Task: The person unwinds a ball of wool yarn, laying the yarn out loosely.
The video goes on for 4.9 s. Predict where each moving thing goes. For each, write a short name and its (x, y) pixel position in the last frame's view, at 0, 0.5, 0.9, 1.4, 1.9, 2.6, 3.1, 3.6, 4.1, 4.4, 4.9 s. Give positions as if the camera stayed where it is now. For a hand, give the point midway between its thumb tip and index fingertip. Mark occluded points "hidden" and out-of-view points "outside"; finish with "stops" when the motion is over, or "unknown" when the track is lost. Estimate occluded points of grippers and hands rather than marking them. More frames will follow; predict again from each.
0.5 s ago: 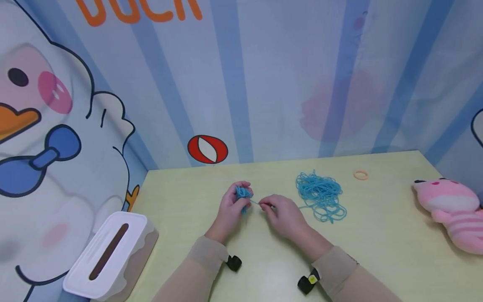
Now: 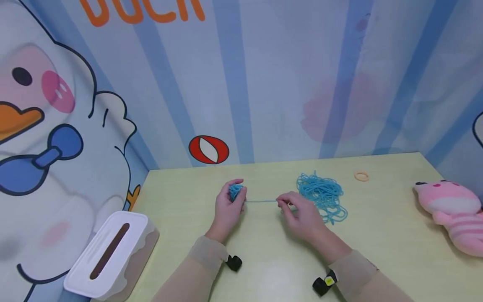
right hand: (275, 198) (302, 195) (323, 193) (335, 196) (326, 192) (253, 204) (273, 203) (300, 196) (329, 192) (332, 198) (268, 201)

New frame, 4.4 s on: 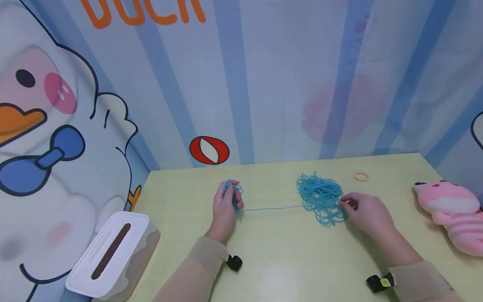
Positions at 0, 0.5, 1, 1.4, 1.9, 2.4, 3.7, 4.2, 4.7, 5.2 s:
blue wool yarn: (234, 193) (237, 193) (238, 193) (241, 189) (238, 194) (236, 189) (242, 190) (245, 190) (236, 188) (238, 189)
left hand: (236, 181) (240, 180) (238, 179) (243, 178) (239, 179) (235, 178) (244, 181) (246, 184) (238, 181) (239, 181)
right hand: (332, 198) (268, 201) (253, 205) (274, 192) (309, 184) (331, 189) (257, 193) (276, 177) (317, 180) (329, 199)

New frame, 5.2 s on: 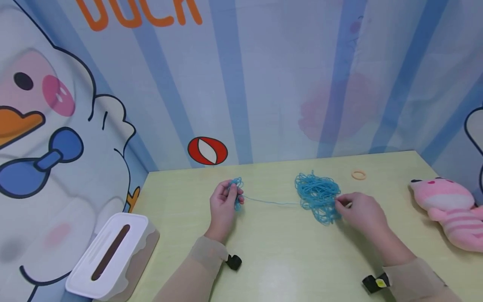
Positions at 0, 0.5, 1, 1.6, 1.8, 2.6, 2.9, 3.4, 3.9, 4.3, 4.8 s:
right hand: (327, 197) (262, 191) (258, 192) (304, 190) (321, 188) (290, 193) (253, 200) (261, 191) (295, 187) (317, 188) (332, 197)

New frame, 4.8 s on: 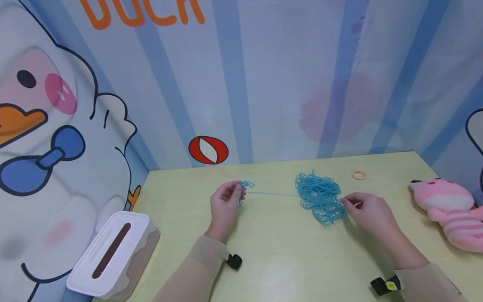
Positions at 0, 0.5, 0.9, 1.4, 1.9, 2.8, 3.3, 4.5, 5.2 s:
blue wool yarn: (244, 189) (247, 190) (247, 189) (246, 189) (243, 190) (245, 192) (245, 194) (244, 190) (272, 201)
right hand: (332, 197) (279, 192) (251, 195) (266, 193) (303, 188) (301, 197) (250, 201) (303, 186) (336, 188)

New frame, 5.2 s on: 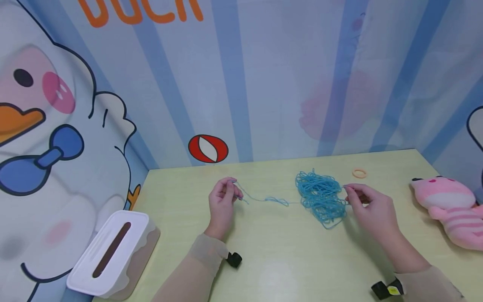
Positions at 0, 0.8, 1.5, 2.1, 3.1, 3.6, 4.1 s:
blue wool yarn: (272, 200) (278, 202) (316, 197) (319, 197) (321, 198) (321, 197) (314, 190)
left hand: (236, 179) (232, 179) (242, 181) (240, 181) (239, 180) (238, 179) (247, 183)
right hand: (336, 186) (338, 186) (337, 180) (329, 201) (247, 207) (263, 198) (299, 185)

